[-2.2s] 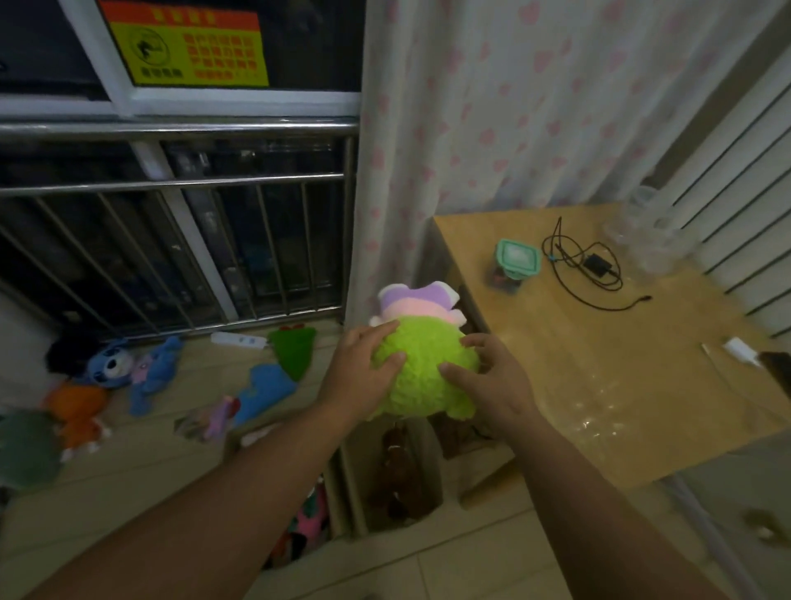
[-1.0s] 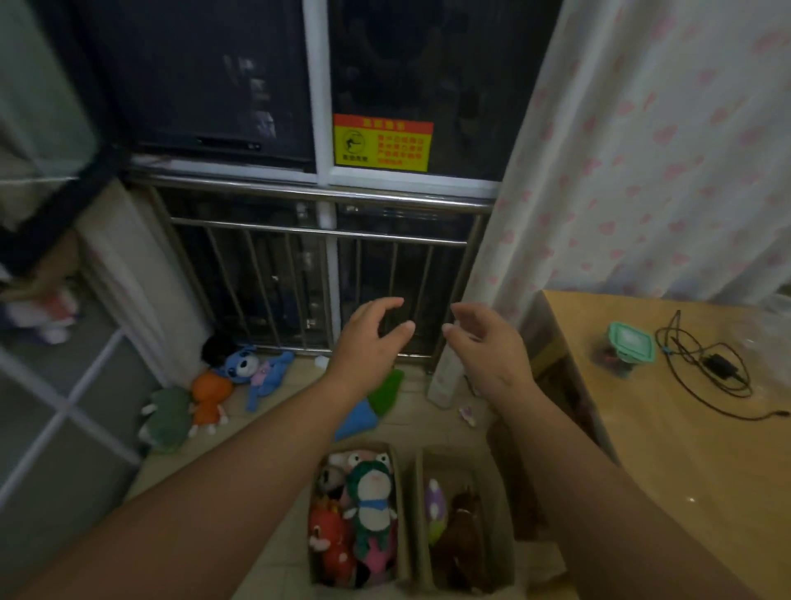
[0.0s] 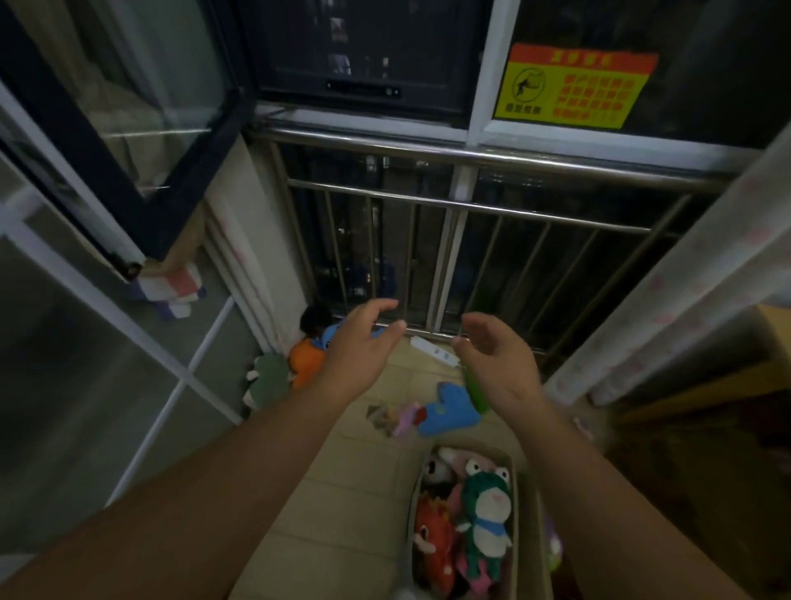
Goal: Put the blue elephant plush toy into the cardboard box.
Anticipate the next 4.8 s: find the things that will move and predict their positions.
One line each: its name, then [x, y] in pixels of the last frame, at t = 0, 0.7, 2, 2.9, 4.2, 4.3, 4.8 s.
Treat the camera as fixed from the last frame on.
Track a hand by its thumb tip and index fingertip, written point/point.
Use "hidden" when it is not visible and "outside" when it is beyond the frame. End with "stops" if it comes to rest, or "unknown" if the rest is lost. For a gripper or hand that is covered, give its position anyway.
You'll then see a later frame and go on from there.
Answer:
blue elephant plush toy: [449, 411] [449, 411] [443, 402] [492, 385] [757, 334] [750, 349] [783, 442]
left hand: [401, 321]/[397, 303] [414, 337]/[415, 328] [443, 400]/[437, 403] [489, 382]/[489, 382] [763, 329]/[750, 325] [753, 344]/[741, 339] [780, 441]/[768, 423]
right hand: [451, 337]/[459, 317] [436, 353]/[443, 346] [443, 404]/[444, 404] [491, 390]/[509, 397] outside [788, 365]/outside outside

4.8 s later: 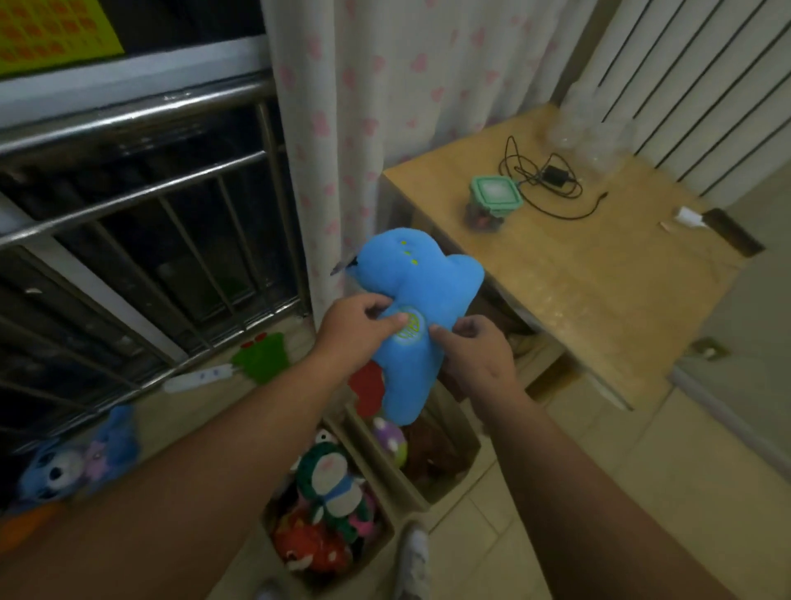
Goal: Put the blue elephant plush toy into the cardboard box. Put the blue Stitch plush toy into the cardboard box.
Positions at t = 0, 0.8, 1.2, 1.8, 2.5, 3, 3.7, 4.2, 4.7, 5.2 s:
blue elephant plush toy: [409, 313] [439, 329] [404, 405] stops
blue Stitch plush toy with pink shirt: [84, 464] [84, 464] [84, 464] [84, 464] [84, 464] [84, 464] [84, 464] [84, 464] [93, 462] [103, 460]
left hand: [404, 317]/[395, 304] [426, 311]/[416, 303] [425, 292]/[421, 288] [409, 287]/[404, 278] [68, 422]/[58, 411] outside outside [65, 465]/[58, 459] [101, 470]/[89, 447] [96, 473]/[83, 457]
right hand: [428, 324]/[446, 330] [465, 312]/[473, 314] [460, 296]/[461, 295] [440, 282]/[438, 276] [133, 402]/[137, 380] outside outside [97, 459]/[101, 446] [100, 465]/[112, 438] [109, 463]/[105, 433]

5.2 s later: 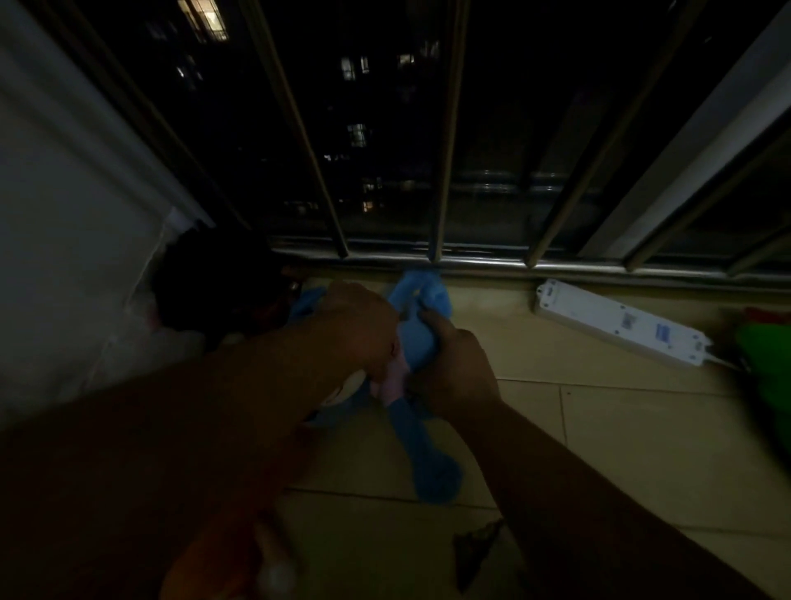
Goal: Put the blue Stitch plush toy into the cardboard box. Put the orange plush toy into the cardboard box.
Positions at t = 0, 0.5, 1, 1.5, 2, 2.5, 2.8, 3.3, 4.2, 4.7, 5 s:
blue Stitch plush toy with pink shirt: [393, 359] [446, 400] outside hidden hidden hidden hidden hidden hidden hidden hidden
left hand: [374, 381]/[367, 325] [473, 430]/[463, 372] unknown
right hand: [405, 380]/[427, 309] [479, 394]/[504, 310] unknown

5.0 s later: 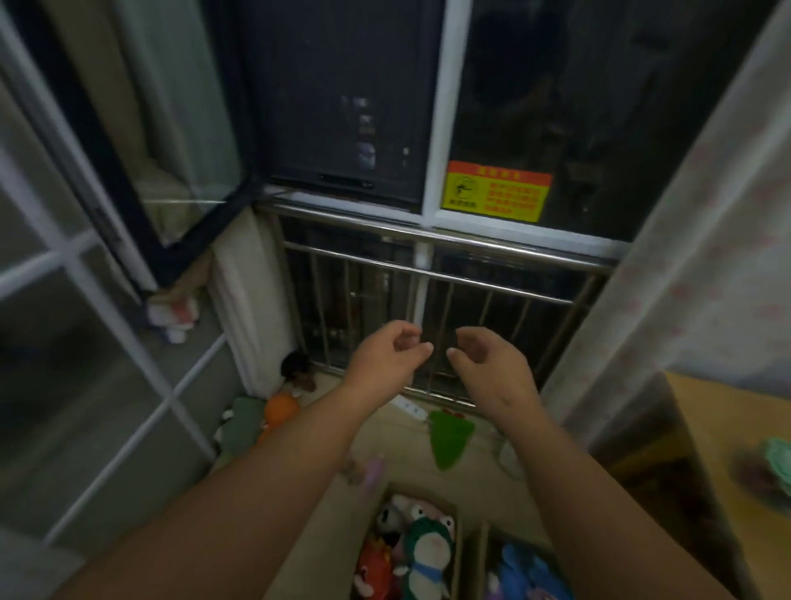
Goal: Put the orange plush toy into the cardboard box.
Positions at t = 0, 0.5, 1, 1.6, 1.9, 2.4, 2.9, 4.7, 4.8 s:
orange plush toy: [281, 412] [281, 412] [281, 412] [281, 412] [281, 412] [281, 412] [281, 412] [283, 434] [284, 431]
left hand: [431, 344]/[425, 333] [229, 329]/[229, 323] [88, 330]/[88, 322] [143, 310]/[137, 305] [197, 304]/[194, 301] [237, 323]/[238, 324] [257, 389]/[256, 387] [271, 434]/[274, 434] [270, 435]/[272, 434]
right hand: [448, 350]/[455, 331] [258, 336]/[272, 316] [130, 335]/[146, 318] [179, 312]/[187, 300] [229, 307]/[233, 298] [261, 334]/[262, 326] [270, 394]/[273, 388] [278, 422]/[279, 426] [277, 430]/[282, 434]

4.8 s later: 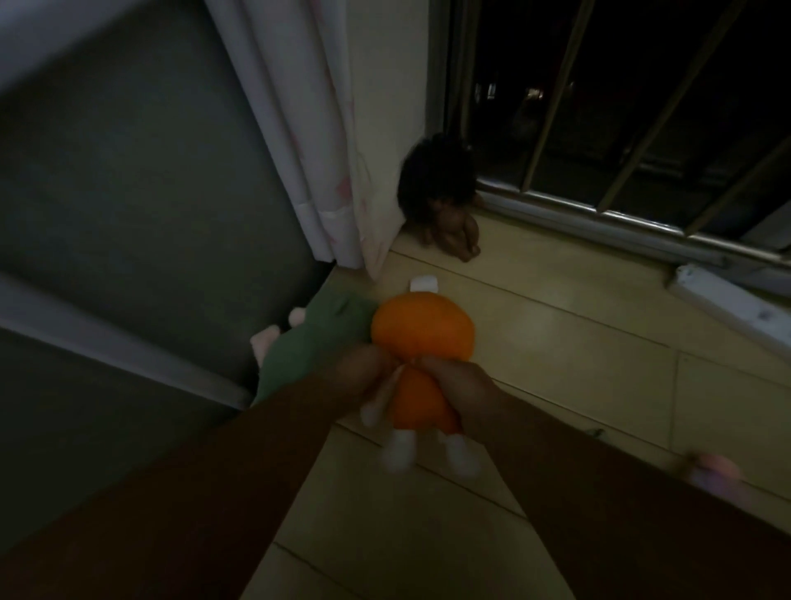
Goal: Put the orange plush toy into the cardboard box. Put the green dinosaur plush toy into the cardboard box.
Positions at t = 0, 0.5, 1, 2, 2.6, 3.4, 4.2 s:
orange plush toy: [421, 359] [457, 313] outside hidden hidden hidden hidden
left hand: [390, 371]/[397, 374] [438, 326]/[452, 326] outside unknown
right hand: [409, 362]/[418, 367] [458, 329]/[444, 346] outside unknown

